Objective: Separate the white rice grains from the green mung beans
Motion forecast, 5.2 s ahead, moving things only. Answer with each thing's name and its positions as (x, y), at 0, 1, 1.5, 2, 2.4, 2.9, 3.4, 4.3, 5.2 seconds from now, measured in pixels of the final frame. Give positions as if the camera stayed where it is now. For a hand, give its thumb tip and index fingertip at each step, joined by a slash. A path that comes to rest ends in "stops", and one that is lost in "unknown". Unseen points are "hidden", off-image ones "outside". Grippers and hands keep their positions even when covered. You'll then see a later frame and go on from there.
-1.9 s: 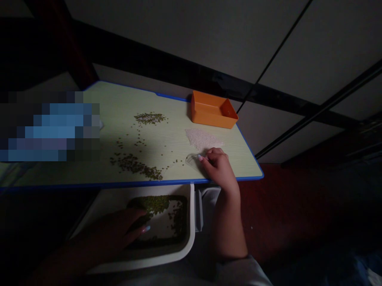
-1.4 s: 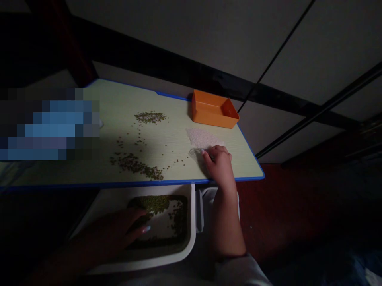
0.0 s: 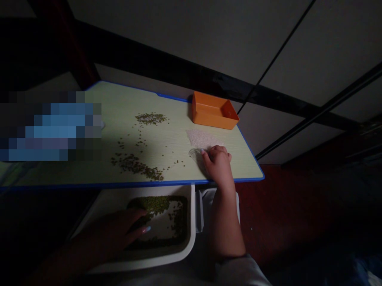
clear plastic spoon: (197, 152) (186, 144) (164, 143) (174, 156) (176, 163) (202, 161) (187, 169) (183, 167) (174, 166)
right hand: (203, 152)/(203, 161) (188, 145)/(193, 151) (167, 143)/(172, 147) (175, 156)/(182, 159) (181, 165)/(185, 170) (206, 162)/(210, 172) (192, 169)/(200, 180) (185, 167)/(195, 178) (177, 167)/(185, 177)

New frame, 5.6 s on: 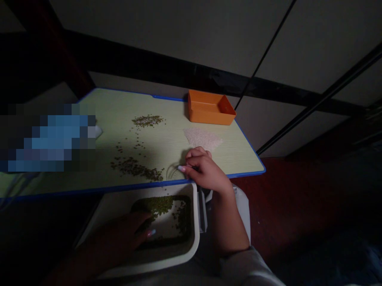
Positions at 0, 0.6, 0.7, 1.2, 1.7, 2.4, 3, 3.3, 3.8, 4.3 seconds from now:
clear plastic spoon: (174, 168) (185, 155) (172, 167) (157, 167) (179, 161) (193, 159) (190, 159) (188, 154) (189, 163) (189, 161)
right hand: (178, 169)/(188, 177) (189, 156)/(194, 166) (177, 165)/(185, 175) (158, 171)/(169, 177) (182, 162)/(191, 170) (196, 159)/(206, 168) (195, 158)/(203, 168) (191, 155)/(199, 164) (192, 163)/(203, 171) (192, 163)/(203, 171)

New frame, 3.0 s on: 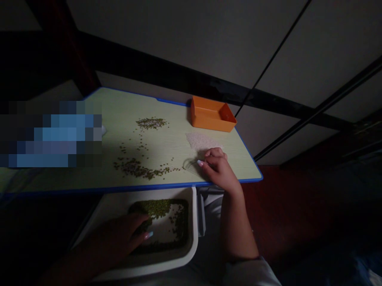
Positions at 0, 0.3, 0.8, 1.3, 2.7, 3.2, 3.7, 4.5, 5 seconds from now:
clear plastic spoon: (192, 163) (190, 158) (190, 167) (191, 165) (186, 164) (188, 168) (185, 167) (184, 163) (185, 162)
right hand: (196, 162)/(203, 173) (193, 159)/(200, 168) (194, 167)/(203, 176) (193, 167)/(203, 175) (189, 165)/(200, 174) (191, 169)/(202, 177) (189, 168)/(199, 176) (187, 165)/(198, 173) (188, 163)/(198, 171)

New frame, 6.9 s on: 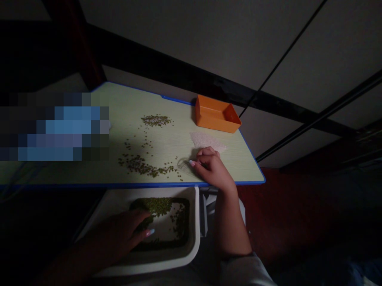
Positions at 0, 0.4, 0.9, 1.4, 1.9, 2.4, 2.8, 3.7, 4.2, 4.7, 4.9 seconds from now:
clear plastic spoon: (184, 162) (183, 161) (179, 162) (182, 164) (181, 164) (176, 164) (175, 165) (175, 164) (173, 164) stops
right hand: (188, 164)/(200, 172) (185, 163)/(198, 172) (181, 165)/(192, 171) (187, 165)/(194, 173) (184, 165)/(194, 173) (180, 165)/(188, 172) (180, 166)/(187, 172) stops

